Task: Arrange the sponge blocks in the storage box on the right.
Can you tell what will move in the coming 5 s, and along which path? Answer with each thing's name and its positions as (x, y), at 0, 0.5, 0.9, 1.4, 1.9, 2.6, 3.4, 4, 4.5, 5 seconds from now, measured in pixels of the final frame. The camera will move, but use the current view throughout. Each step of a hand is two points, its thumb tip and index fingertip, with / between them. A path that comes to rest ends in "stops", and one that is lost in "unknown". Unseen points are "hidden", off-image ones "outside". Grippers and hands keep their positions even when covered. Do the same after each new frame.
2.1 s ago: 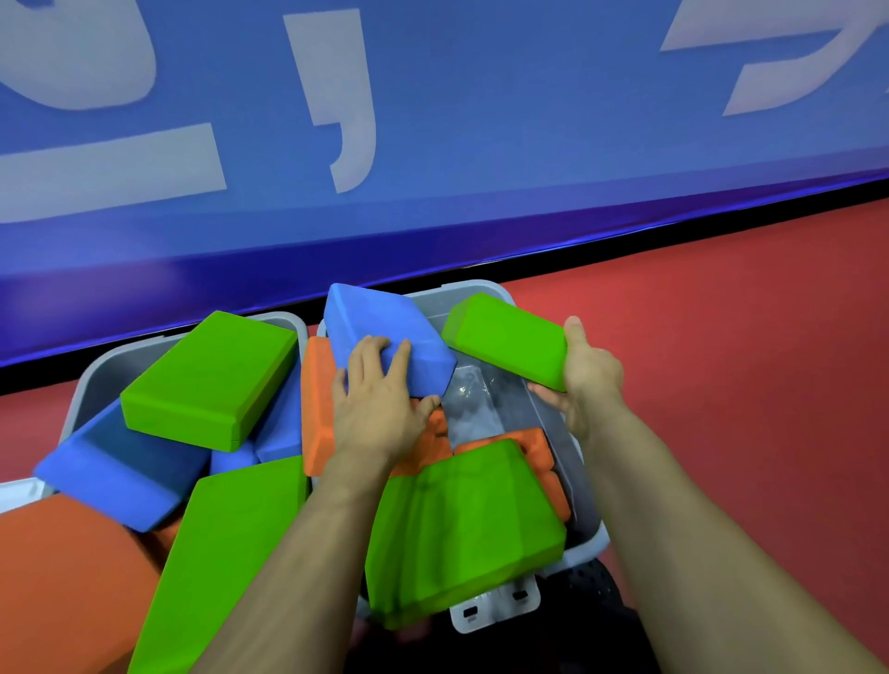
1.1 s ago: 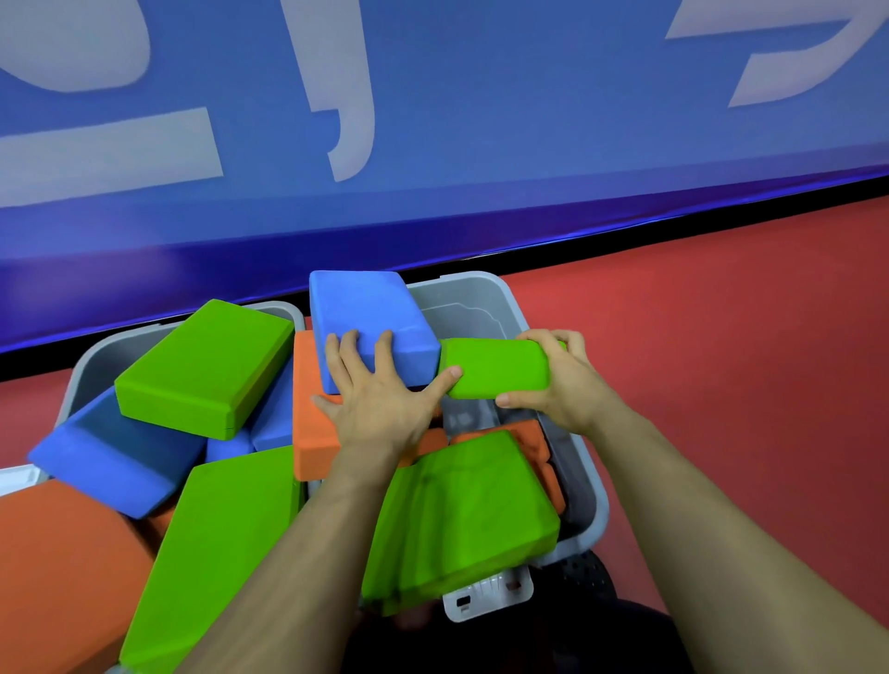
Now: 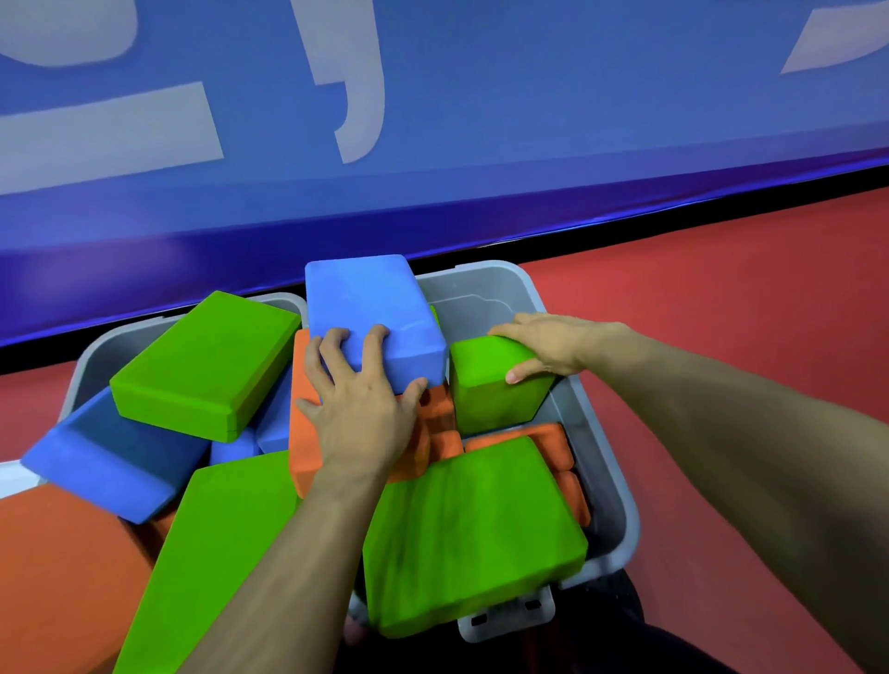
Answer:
green sponge block: (500, 379) (501, 381) (492, 394) (490, 401) (488, 404) (490, 403) (495, 398) (495, 400) (496, 398) (453, 408)
blue sponge block: (375, 320) (371, 319) (368, 317) (370, 317) (365, 319) (360, 320) (358, 319) (358, 318) (360, 320) (327, 324)
left hand: (424, 379)/(380, 335) (415, 385)/(376, 339) (414, 384)/(375, 340) (412, 384)/(374, 338) (409, 385)/(373, 339) (405, 388)/(370, 341) (404, 386)/(370, 339) (406, 385)/(372, 338) (407, 385)/(373, 338) (398, 397)/(349, 332)
right hand: (507, 381)/(490, 334) (509, 377)/(488, 332) (502, 401)/(487, 355) (499, 415)/(484, 362) (491, 421)/(472, 371) (493, 438)/(484, 373) (446, 450)/(439, 384) (461, 452)/(440, 388) (450, 440)/(438, 387) (385, 332)/(396, 352)

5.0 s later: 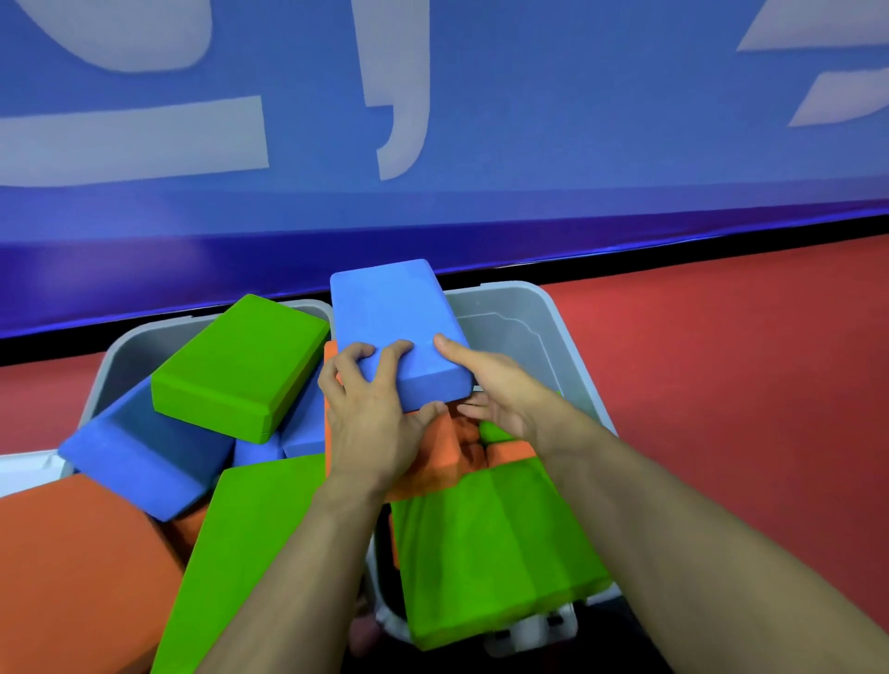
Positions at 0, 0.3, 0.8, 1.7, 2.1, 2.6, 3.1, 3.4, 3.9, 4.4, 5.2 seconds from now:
blue sponge block: (400, 331) (475, 308) (515, 329) (485, 354) (431, 366) (425, 386) stops
orange sponge block: (393, 424) (384, 415) (380, 415) (338, 308) (306, 303) (314, 307) (400, 290) (483, 296) (505, 318) (506, 361) (501, 380)
left hand: (440, 406)/(396, 341) (394, 431)/(297, 429) (391, 401)/(311, 403) (362, 316)/(277, 299) (332, 314)/(244, 301) (333, 309)/(251, 306) (393, 320)/(381, 330) (497, 339)/(489, 350) (472, 403)/(430, 389) (457, 408)/(435, 369) (451, 426)/(434, 383)
right hand: (432, 343)/(434, 363) (484, 322)/(502, 330) (527, 338)/(593, 297) (469, 363)/(464, 293) (411, 386)/(406, 331) (400, 389)/(402, 361) (491, 290)/(450, 318) (508, 309)/(524, 318) (512, 344)/(526, 277) (512, 382)/(493, 325) (438, 357)/(438, 318)

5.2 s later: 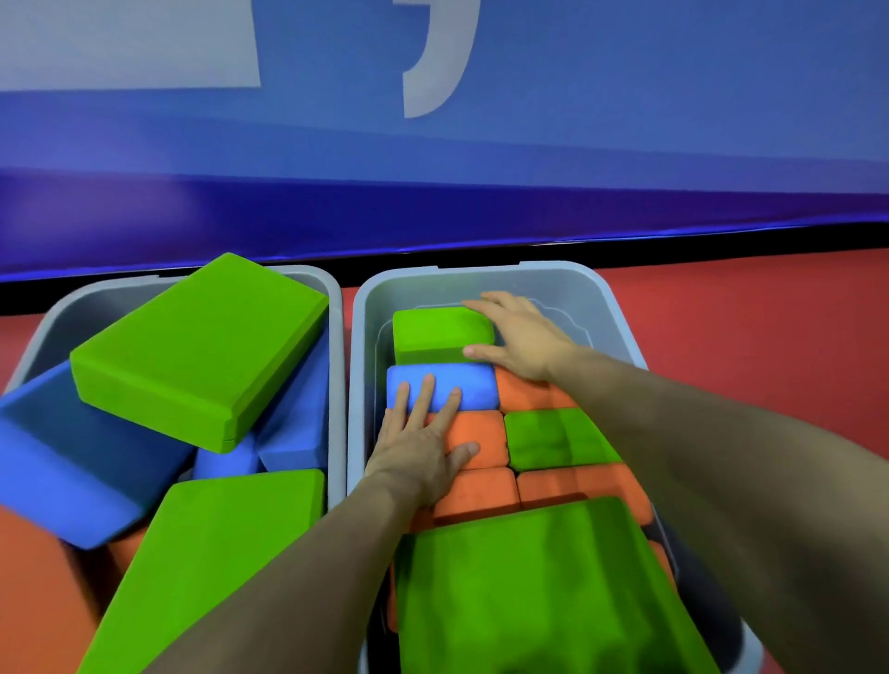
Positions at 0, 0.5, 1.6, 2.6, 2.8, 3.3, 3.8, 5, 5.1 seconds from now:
green sponge block: (542, 598) (542, 598) (542, 598) (534, 576) (528, 509) (592, 261) (586, 271) (549, 329) (545, 334)
green sponge block: (443, 336) (431, 339) (430, 342) (453, 362) (453, 362) (462, 336) (454, 333) (452, 341) (451, 341)
left hand: (474, 442)/(455, 384) (477, 445)/(458, 385) (475, 441)/(457, 385) (469, 562)/(417, 563) (448, 466)/(379, 484) (477, 336)/(441, 299) (455, 353)/(445, 308) (459, 349)/(449, 317) (462, 351)/(449, 315)
right hand: (463, 352)/(466, 302) (431, 354)/(433, 314) (418, 355)/(427, 308) (584, 525)/(626, 519) (623, 448)/(647, 456) (550, 278)/(595, 189) (542, 280)/(569, 202) (521, 314)/(520, 297) (516, 325)/(517, 306)

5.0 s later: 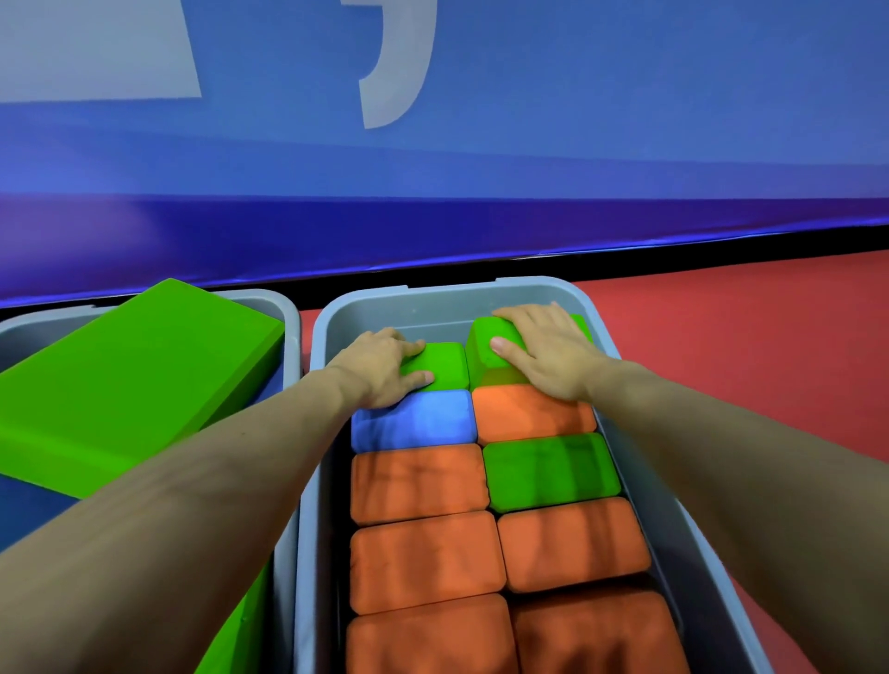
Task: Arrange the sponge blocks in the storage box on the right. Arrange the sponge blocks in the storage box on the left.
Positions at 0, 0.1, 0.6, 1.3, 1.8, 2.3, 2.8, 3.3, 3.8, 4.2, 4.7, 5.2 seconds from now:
green sponge block: (424, 367) (423, 367) (422, 364) (401, 372) stops
orange sponge block: outside outside outside outside outside outside outside (14, 602) outside outside outside outside
green sponge block: (239, 632) (239, 632) (239, 632) (239, 632) (239, 632) (239, 632) (239, 632) (209, 647) (277, 585) (285, 563) (103, 377) (13, 429)
left hand: (431, 375)/(421, 339) (434, 377)/(421, 338) (430, 377)/(416, 335) (372, 485)/(335, 398) outside outside outside outside outside outside outside outside
right hand: (495, 337)/(496, 316) (491, 348)/(493, 326) (479, 359)/(484, 330) (444, 505)/(464, 413) outside/(283, 594) outside/(212, 550) outside outside outside/(336, 632) outside/(377, 632) (83, 382)/(113, 429) outside/(98, 490)

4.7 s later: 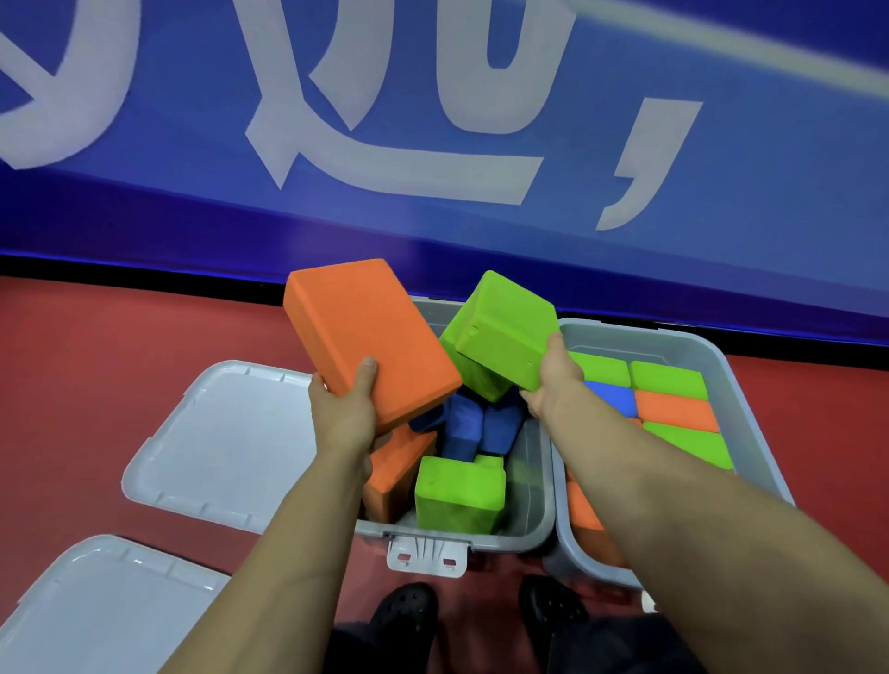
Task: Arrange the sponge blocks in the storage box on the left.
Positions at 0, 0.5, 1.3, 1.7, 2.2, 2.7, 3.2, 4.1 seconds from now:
orange sponge block: (371, 341) (396, 324) (489, 326) (486, 319) (491, 315) (488, 312) (477, 318) (478, 317)
green sponge block: (507, 328) (507, 336) (524, 316) stops
green sponge block: (460, 493) (460, 493) (466, 491) (473, 491) (489, 501) (476, 498) stops
orange sponge block: (397, 468) (397, 468) (397, 468) (397, 468) (397, 468) (392, 451) (403, 448) (399, 459)
left hand: (370, 356)/(344, 366) (388, 343)/(376, 352) (456, 476)/(444, 448) (470, 506)/(468, 453) (488, 522)/(489, 474) (460, 467)/(451, 448) (425, 470)/(392, 440) (467, 479)/(456, 472)
right hand: (552, 323)/(537, 345) (539, 339)/(532, 364) (509, 340)/(533, 358) (515, 327)/(528, 345) (520, 328)/(534, 332) (514, 325)/(530, 331) (501, 326)/(526, 337) (502, 329)/(523, 331)

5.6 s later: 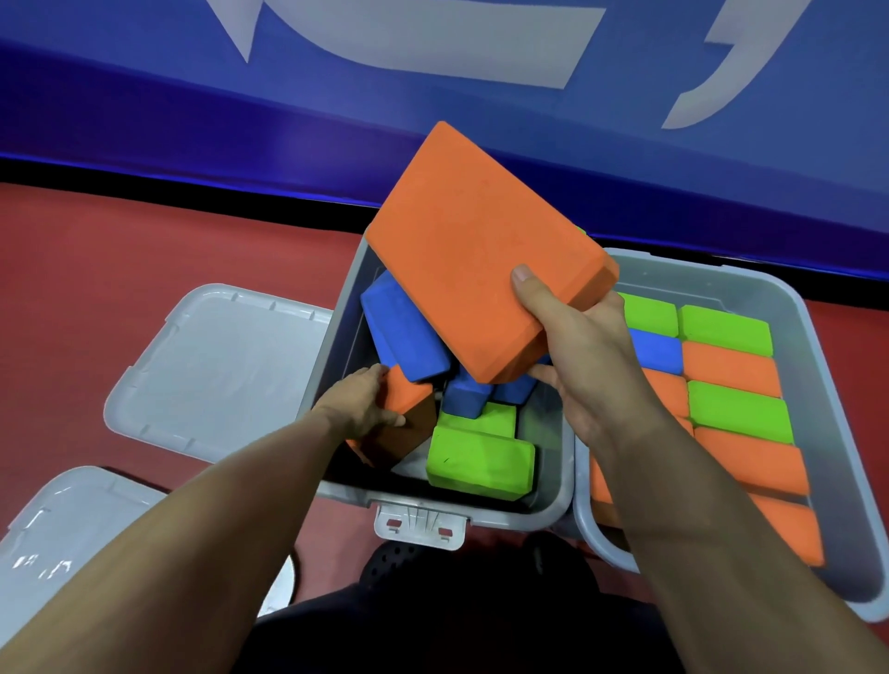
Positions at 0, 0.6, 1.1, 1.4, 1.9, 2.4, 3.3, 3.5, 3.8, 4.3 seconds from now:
orange sponge block: (489, 250) (497, 245) (481, 186) (454, 226) (445, 231) (436, 246) stops
left hand: (404, 423)/(387, 366) (395, 430)/(382, 364) (392, 437)/(378, 368) (393, 441)/(379, 372) (394, 442)/(379, 375) (391, 446)/(379, 379) (390, 441)/(387, 376) (387, 443)/(389, 378) (389, 447)/(394, 381) (393, 463)/(395, 391)
right hand: (516, 267)/(563, 271) (541, 263)/(551, 288) (497, 203)/(496, 238) (444, 191)/(514, 248) (448, 193)/(520, 241) (465, 303)/(506, 313) (451, 475)/(452, 406) (462, 468)/(461, 401) (457, 472)/(452, 404) (461, 470)/(456, 393)

